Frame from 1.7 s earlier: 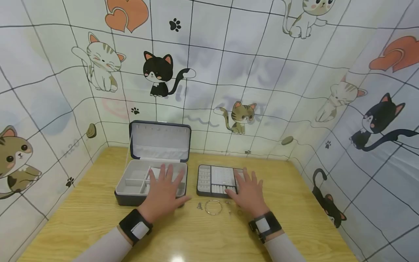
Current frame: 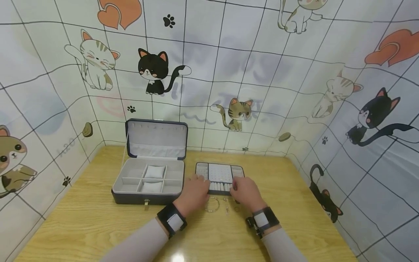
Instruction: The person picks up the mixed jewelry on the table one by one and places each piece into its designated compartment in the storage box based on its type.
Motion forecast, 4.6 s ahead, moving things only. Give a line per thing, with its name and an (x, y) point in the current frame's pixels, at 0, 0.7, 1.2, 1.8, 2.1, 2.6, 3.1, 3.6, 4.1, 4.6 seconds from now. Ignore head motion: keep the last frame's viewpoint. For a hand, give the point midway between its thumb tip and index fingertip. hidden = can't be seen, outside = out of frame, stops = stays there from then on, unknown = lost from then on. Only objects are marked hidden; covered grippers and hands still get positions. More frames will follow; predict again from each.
dark ring: hidden hidden hidden hidden hidden (230, 194) (230, 191) (229, 190) (230, 185) (229, 184)
right hand: (235, 190) (238, 198) (242, 200) (240, 200) (240, 201) (237, 201) (235, 196) (232, 194) (231, 187) (231, 185)

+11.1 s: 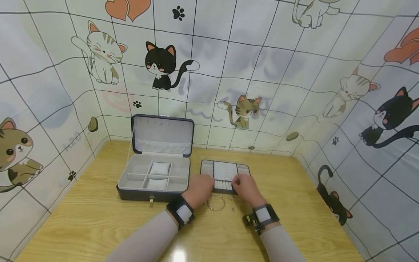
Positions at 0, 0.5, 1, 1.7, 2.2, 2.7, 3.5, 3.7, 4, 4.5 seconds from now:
thin metal ring: (242, 208) (242, 208) (242, 208) (242, 208) (242, 209) hidden hidden hidden hidden (236, 195)
right hand: (235, 185) (236, 184) (236, 183) (242, 199) (245, 207) (246, 209) (248, 209) (248, 209) (248, 208) (245, 202)

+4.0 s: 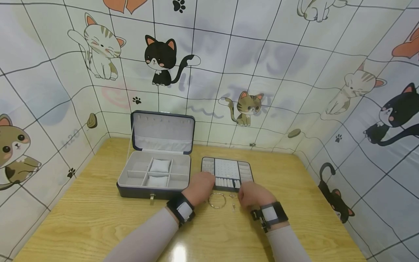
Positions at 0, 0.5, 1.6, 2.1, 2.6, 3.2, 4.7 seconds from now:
thin metal ring: hidden (237, 192) (238, 180) stops
right hand: (249, 206) (246, 200) (242, 183) stops

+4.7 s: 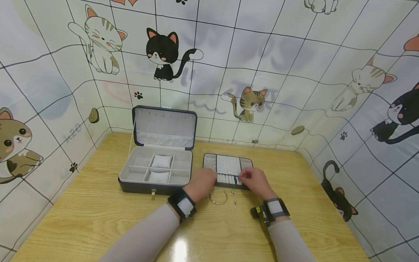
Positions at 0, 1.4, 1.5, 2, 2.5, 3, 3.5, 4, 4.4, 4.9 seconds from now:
right hand: (242, 178) (242, 180) (242, 180) (243, 181) (242, 180) (241, 181) (239, 182) (237, 190) (238, 196) (238, 201)

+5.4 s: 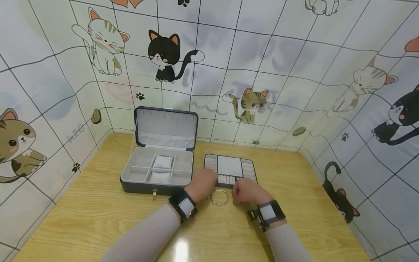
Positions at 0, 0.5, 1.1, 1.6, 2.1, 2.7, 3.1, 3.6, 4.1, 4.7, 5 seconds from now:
small silver earring: hidden hidden hidden (231, 195) (230, 192) (230, 186) (233, 182) (240, 173) stops
right hand: (238, 202) (240, 201) (236, 199) (235, 196) (234, 189) (233, 184) (235, 176) (242, 169) stops

